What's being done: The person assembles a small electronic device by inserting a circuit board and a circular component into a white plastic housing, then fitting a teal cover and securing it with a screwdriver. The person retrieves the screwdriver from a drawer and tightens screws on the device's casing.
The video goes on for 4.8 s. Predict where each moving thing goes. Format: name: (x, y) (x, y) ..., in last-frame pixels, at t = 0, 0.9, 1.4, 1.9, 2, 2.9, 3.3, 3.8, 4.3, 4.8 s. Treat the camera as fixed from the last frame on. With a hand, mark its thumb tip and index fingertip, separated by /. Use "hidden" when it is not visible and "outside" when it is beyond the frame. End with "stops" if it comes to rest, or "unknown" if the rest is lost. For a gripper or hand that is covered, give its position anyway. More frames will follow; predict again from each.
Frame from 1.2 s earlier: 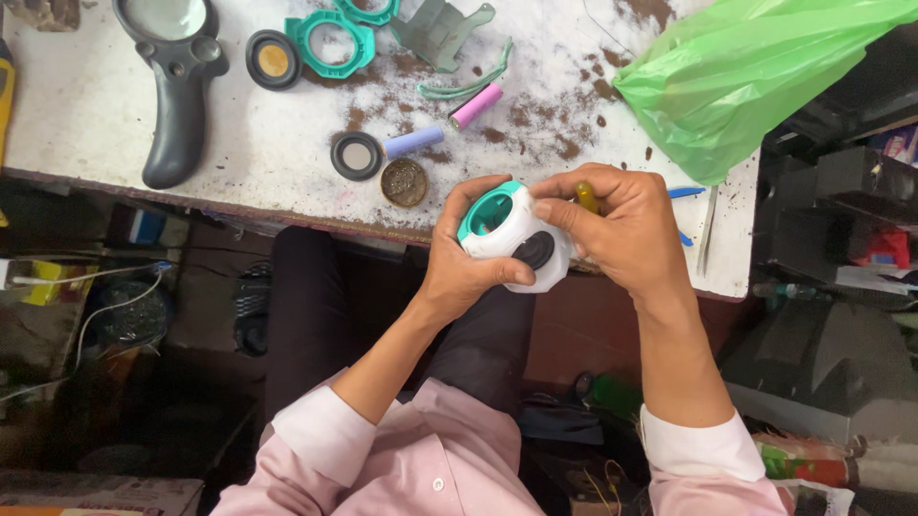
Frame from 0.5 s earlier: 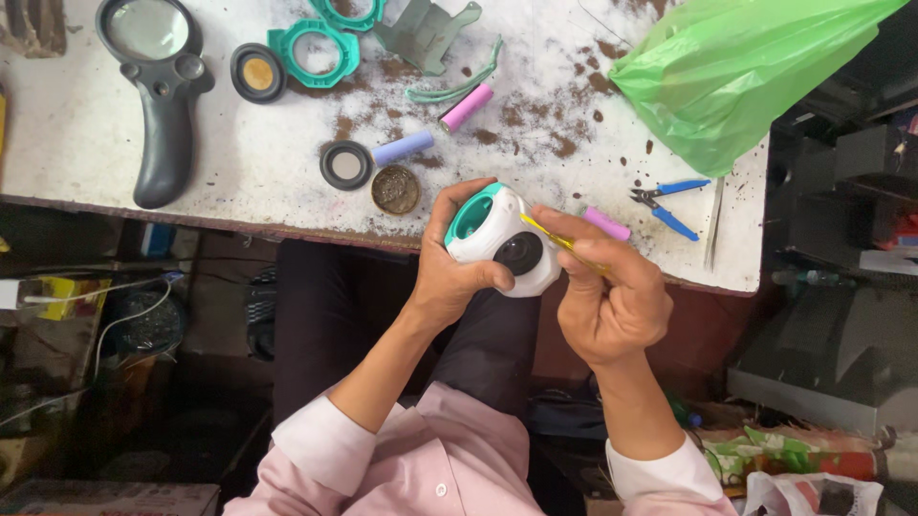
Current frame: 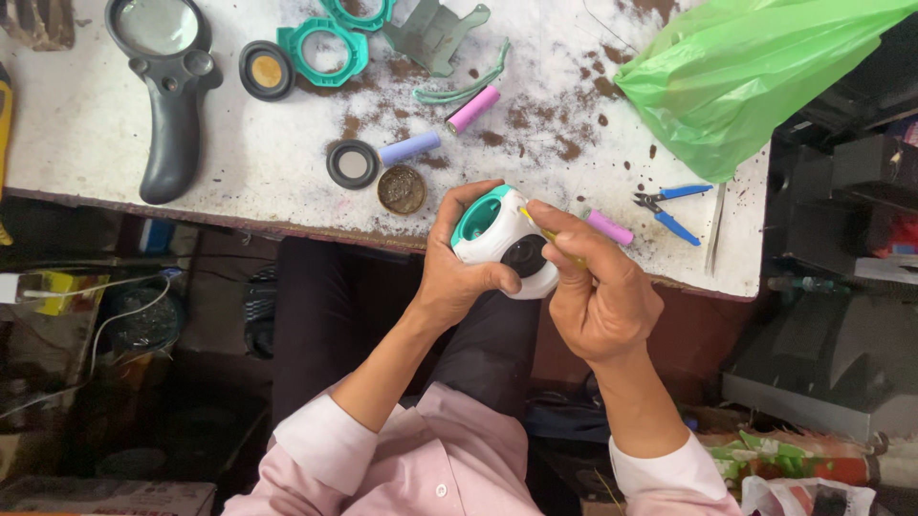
small yellow screwdriver: (556, 239) (568, 247) (566, 250) (558, 245) (555, 245) (553, 245) (566, 247) (559, 243) (549, 239) (576, 238)
left hand: (517, 286)/(496, 186) (539, 296)/(504, 192) (523, 291)/(496, 189) stops
right hand: (557, 243)/(572, 231) (580, 255)/(601, 236) (577, 256)/(597, 235) (562, 246)/(579, 228) (558, 249)/(575, 231) (556, 246)/(570, 229) (581, 259)/(608, 251) (567, 251)/(585, 240) (546, 248)/(564, 239) (577, 243)/(603, 241)

